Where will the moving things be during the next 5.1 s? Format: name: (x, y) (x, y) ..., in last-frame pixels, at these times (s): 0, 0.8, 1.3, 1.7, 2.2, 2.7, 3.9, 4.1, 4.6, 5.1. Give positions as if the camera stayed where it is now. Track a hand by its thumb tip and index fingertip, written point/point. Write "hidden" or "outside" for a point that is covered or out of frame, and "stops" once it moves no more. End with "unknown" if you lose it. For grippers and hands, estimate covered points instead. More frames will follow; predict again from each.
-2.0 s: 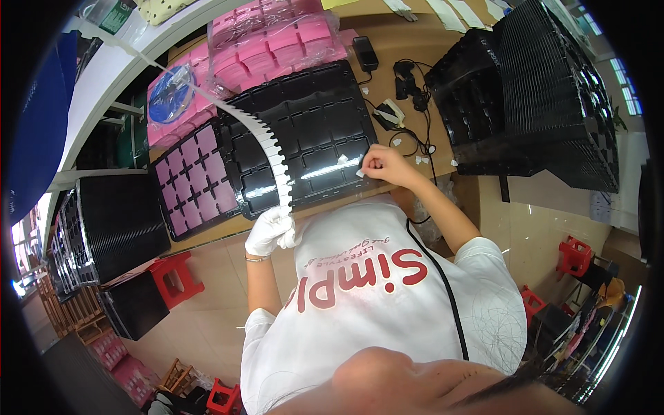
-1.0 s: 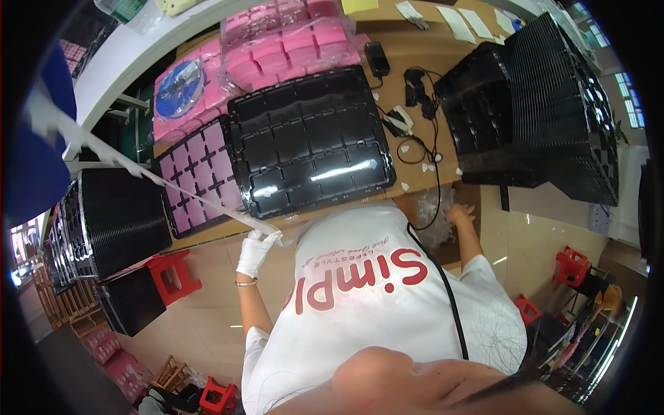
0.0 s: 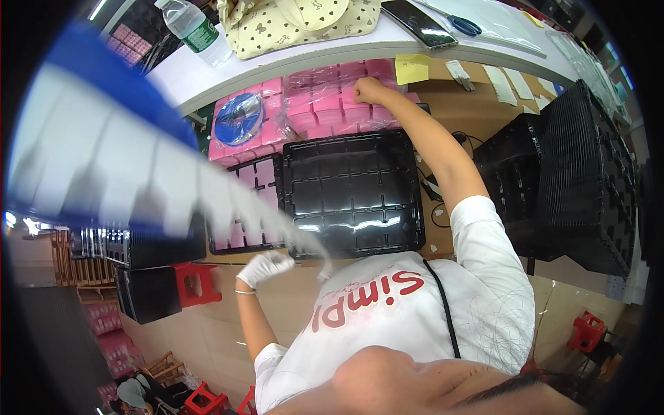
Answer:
black plastic tray: (351, 192) (351, 192) (351, 192) (351, 192) (351, 192) (352, 196) (242, 208) stops
pink slotted foam sheet: (337, 99) (341, 133) (354, 191) (353, 191) (357, 191) (353, 194) (240, 208) stops
left hand: (290, 261)/(288, 264) (287, 145)/(292, 154) (306, 225)/(296, 236) (306, 225)/(290, 233) (315, 171)/(305, 153) (299, 241)/(292, 229) (208, 238)/(203, 237) (236, 221)/(226, 218) (289, 201)/(285, 207) (278, 115)/(286, 111)
right hand: (355, 101)/(357, 98) (388, 144)/(387, 141) (406, 218)/(414, 213) (408, 221)/(417, 206) (388, 164)/(393, 146) (417, 237)/(420, 215) (439, 216)/(442, 201) (433, 221)/(440, 203) (420, 223)/(425, 204) (433, 235)/(437, 221)

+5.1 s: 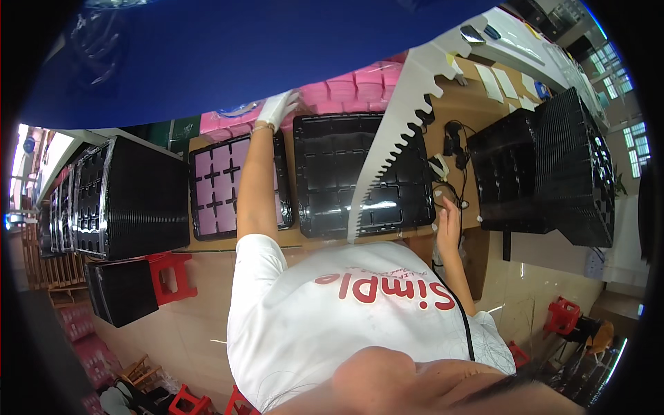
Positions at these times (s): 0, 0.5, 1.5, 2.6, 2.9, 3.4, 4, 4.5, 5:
white notched adhesive strip: (399, 114) (375, 125) (324, 124) (339, 134) (334, 131) (341, 132) (347, 135) (326, 134) (277, 145)
left hand: (289, 87)/(294, 85) (357, 214)/(357, 211) (299, 199)/(301, 204) (297, 205)/(300, 201) (309, 207)/(308, 210) (298, 215)/(297, 219) (307, 209)/(306, 208) (331, 191)/(330, 188) (332, 193)/(333, 199)
right hand: (443, 212)/(445, 199) (372, 199)/(360, 199) (318, 133)/(321, 129) (319, 222)/(321, 218) (321, 222)/(325, 218) (321, 204)/(325, 199) (337, 208)/(333, 207) (357, 207)/(359, 203) (400, 128)/(403, 126)

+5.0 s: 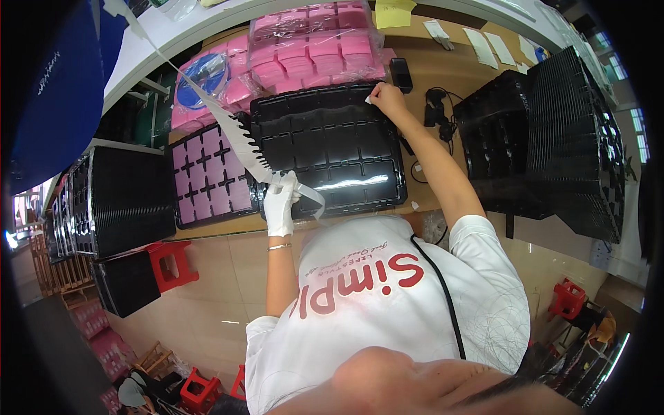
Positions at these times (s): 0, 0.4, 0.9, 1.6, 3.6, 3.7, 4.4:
white notched adhesive strip: (233, 133) (236, 131) (246, 139) (281, 136) (175, 295) (167, 290) (221, 129)
pink slotted foam sheet: hidden hidden hidden hidden (304, 48) (304, 48) (304, 76)
left hand: (291, 175)/(294, 181) (298, 177)/(299, 182) (318, 169)/(322, 169) (331, 178)/(328, 183) (292, 252)/(285, 255) (287, 252)/(280, 252) (243, 103)/(255, 103)
right hand: (371, 98)/(374, 95) (372, 127)/(371, 126) (331, 180)/(332, 177) (386, 177)/(390, 174) (318, 51)/(322, 48) (315, 48)/(319, 45) (362, 90)/(365, 86)

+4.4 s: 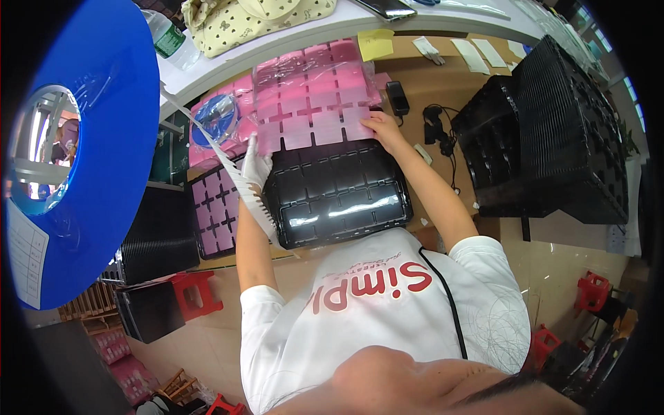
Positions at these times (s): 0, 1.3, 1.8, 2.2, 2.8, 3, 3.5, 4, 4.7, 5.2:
black plastic tray: (336, 187) (336, 187) (336, 187) (335, 175) (209, 205) (228, 206) (236, 203) (230, 202) stops
pink slotted foam sheet: (311, 109) (338, 175) (336, 174) (337, 174) (210, 204) (229, 206) (235, 204) (229, 203) stops
left hand: (257, 137)/(268, 136) (279, 174)/(270, 160) (301, 219)/(300, 204) (281, 219)/(274, 230) (176, 251)/(175, 252) (190, 244)/(188, 247) (197, 237)/(199, 243) (269, 205)/(260, 194) (271, 183)/(261, 174) (251, 105)/(252, 100)
right hand: (365, 118)/(368, 114) (390, 144)/(393, 132) (393, 205)/(387, 185) (403, 196)/(413, 178) (411, 189)/(412, 171) (410, 195)/(412, 179) (303, 149)/(300, 143) (263, 113)/(267, 112) (308, 130)/(304, 121) (360, 173)/(359, 166)

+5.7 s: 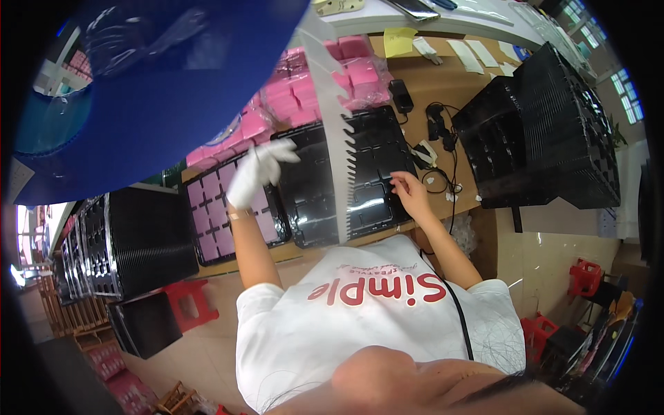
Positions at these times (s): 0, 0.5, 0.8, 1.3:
white notched adhesive strip: (334, 130) (277, 180) (263, 185) (262, 172)
left hand: (273, 160)/(280, 148) (291, 215)/(294, 218) (277, 222)/(281, 227) (262, 233)/(267, 239)
right hand: (392, 182)/(389, 175) (336, 228)/(334, 228) (332, 231)/(332, 230) (288, 146)/(289, 140)

